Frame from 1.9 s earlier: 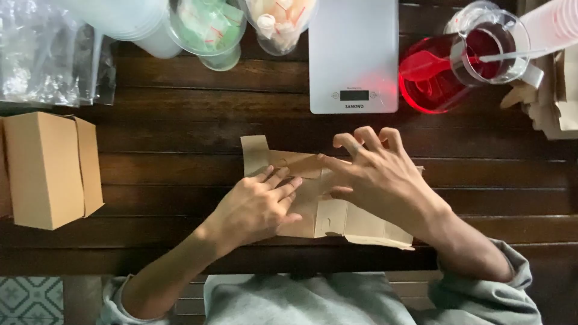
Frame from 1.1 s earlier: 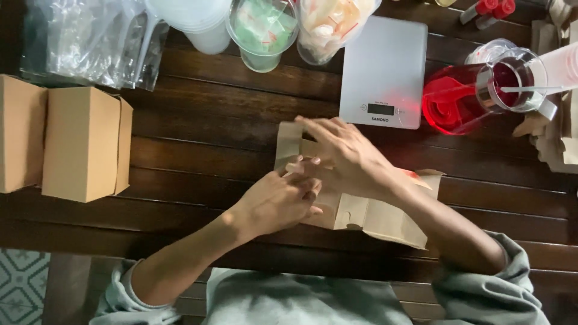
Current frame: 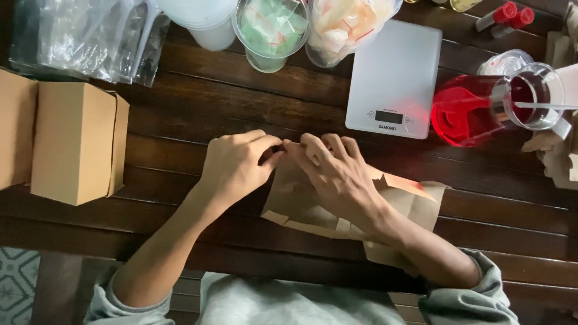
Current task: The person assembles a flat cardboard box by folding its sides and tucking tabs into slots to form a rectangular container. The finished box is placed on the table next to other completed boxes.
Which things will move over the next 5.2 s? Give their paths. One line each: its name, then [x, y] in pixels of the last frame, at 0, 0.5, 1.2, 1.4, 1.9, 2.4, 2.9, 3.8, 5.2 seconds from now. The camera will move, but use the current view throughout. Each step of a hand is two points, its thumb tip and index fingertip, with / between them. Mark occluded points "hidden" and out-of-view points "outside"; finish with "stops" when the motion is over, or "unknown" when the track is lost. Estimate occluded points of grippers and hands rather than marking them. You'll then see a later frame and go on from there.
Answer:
brown cardboard box blank with flaps: [352, 197] [352, 195] [353, 197] [353, 196] [353, 197] [353, 199] [354, 204] [339, 192] [317, 193]
left hand: [284, 155]/[279, 146] [281, 152]/[277, 148] [280, 162]/[290, 148] [283, 159]/[288, 149] [282, 164]/[289, 149] [299, 169]/[289, 148] [293, 241]/[291, 203] [258, 190]/[257, 188] [261, 181]/[254, 180]
right hand: [292, 184]/[301, 153] [295, 185]/[305, 151] [296, 187]/[308, 150] [298, 187]/[307, 150] [298, 187]/[306, 151] [312, 178]/[306, 147] [367, 159]/[375, 129] [390, 165]/[393, 138] [405, 190]/[402, 156]

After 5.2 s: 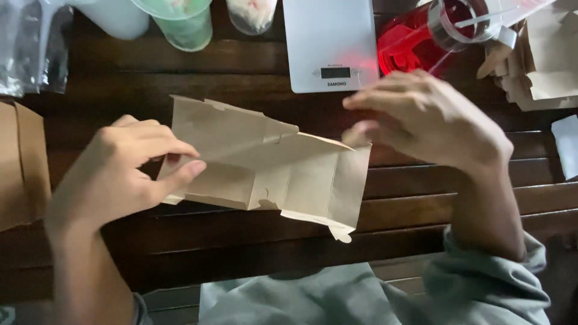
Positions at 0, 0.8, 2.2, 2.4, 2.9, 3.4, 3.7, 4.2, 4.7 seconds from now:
brown cardboard box blank with flaps: [269, 167] [245, 165] [217, 148] [217, 150] [217, 152] [218, 153] [216, 156] [214, 157] [222, 178]
left hand: [200, 166]/[194, 168] [270, 211]/[255, 219] [282, 179]/[294, 172] [279, 175]/[292, 172] [290, 182]/[298, 180] [291, 186]/[302, 181] [291, 187]/[305, 177] [293, 191]/[303, 189] [285, 238]/[296, 238]
right hand: [358, 137]/[348, 104] [331, 139]/[331, 116] [309, 183]/[308, 179] [309, 184]/[320, 169] [304, 192]/[323, 173] [302, 194]/[323, 173] [300, 187]/[317, 171] [296, 197]/[306, 180] [347, 206]/[321, 171]

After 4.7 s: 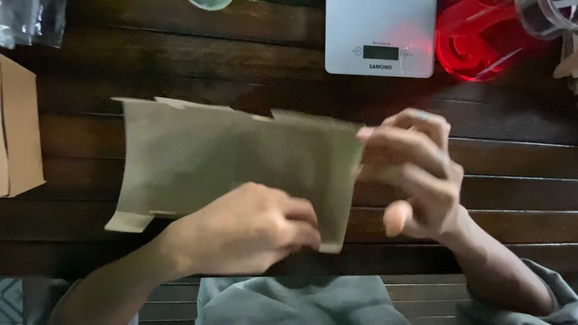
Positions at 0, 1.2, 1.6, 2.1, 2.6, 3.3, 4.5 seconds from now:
brown cardboard box blank with flaps: [237, 167] [302, 200] [340, 177] [363, 136] [363, 132] [365, 134] [381, 131]
left hand: [303, 246]/[316, 247] [217, 198]/[221, 216] [246, 150]/[262, 145] [262, 185]/[260, 184] [290, 188]/[284, 192] [300, 176]/[282, 185] [300, 171]/[288, 178]
right hand: [395, 228]/[357, 173] [354, 232]/[362, 221] [368, 228]/[365, 216] [409, 197]/[381, 185] [325, 193]/[322, 173] [341, 179]/[341, 179] [334, 168]/[339, 169]

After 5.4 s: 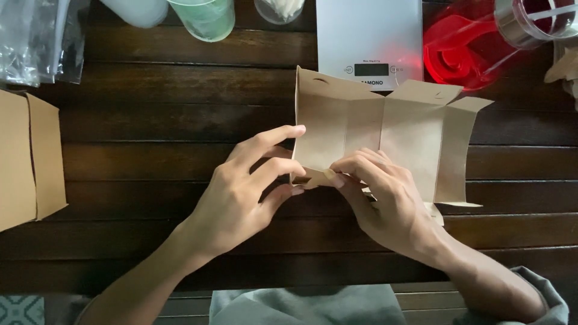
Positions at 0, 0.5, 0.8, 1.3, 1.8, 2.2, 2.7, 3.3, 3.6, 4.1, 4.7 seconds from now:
brown cardboard box blank with flaps: [376, 140] [376, 140] [376, 141] [377, 143] [377, 145] [372, 147] [372, 145] [373, 144] [373, 145] [374, 150] [360, 174]
left hand: [300, 186]/[299, 175] [305, 185]/[302, 159] [307, 184]/[301, 174] [313, 188]/[297, 179] [315, 192]/[291, 186] [296, 187]/[283, 193] [313, 193]/[301, 138] [305, 181]/[296, 168] [305, 180]/[296, 169] [304, 194]/[299, 180] [270, 147]/[276, 128]
right hand: [337, 176]/[338, 179] [332, 179]/[336, 182] [331, 180]/[335, 182] [331, 182]/[333, 185] [333, 184]/[331, 187] [328, 197]/[332, 191] [344, 178]/[341, 174] [346, 179]/[339, 172] [341, 180]/[335, 176] [327, 191]/[319, 187] [311, 241]/[301, 223]

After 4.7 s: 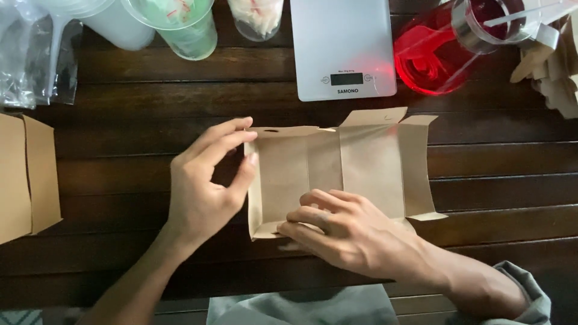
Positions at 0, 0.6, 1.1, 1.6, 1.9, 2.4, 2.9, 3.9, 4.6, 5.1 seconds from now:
brown cardboard box blank with flaps: [336, 176] [308, 170] [307, 168] [296, 156] [297, 153] [295, 152] [299, 154] stops
left hand: [251, 155]/[256, 137] [213, 133]/[216, 130] [281, 235]/[265, 233] [269, 202]/[274, 197] [273, 203]/[272, 191] [274, 203]/[270, 195] [282, 205]/[278, 195] [292, 206]/[286, 194] [298, 216]/[290, 191] [298, 215]/[294, 182]
right hand: [292, 242]/[283, 225] [326, 245]/[331, 201] [323, 214]/[310, 214] [315, 207]/[322, 203] [326, 201]/[310, 202] [333, 199]/[311, 203] [327, 206]/[318, 218] [308, 216]/[302, 213] [315, 208]/[308, 208] [328, 205]/[328, 222]

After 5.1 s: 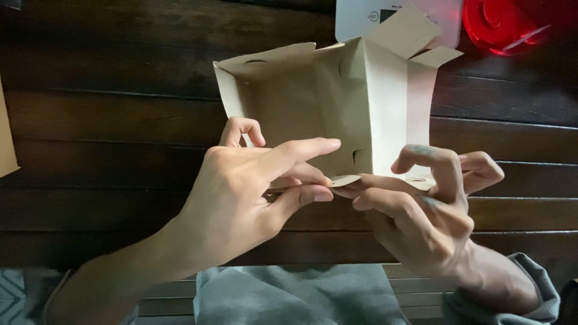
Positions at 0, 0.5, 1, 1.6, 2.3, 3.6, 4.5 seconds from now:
brown cardboard box blank with flaps: [340, 110] [339, 111] [341, 113] [343, 116] [340, 120] [347, 118] [364, 127]
left hand: [331, 190]/[333, 148] [331, 194]/[337, 147] [335, 199]/[344, 154] [339, 199]/[351, 162] [332, 210]/[331, 156] [313, 203]/[299, 204] [330, 206]/[347, 192]
right hand: [365, 179]/[362, 200] [364, 183]/[362, 190] [346, 187]/[360, 188] [350, 187]/[360, 192] [338, 201]/[347, 192] [375, 185]/[383, 152] [378, 198]/[364, 189]

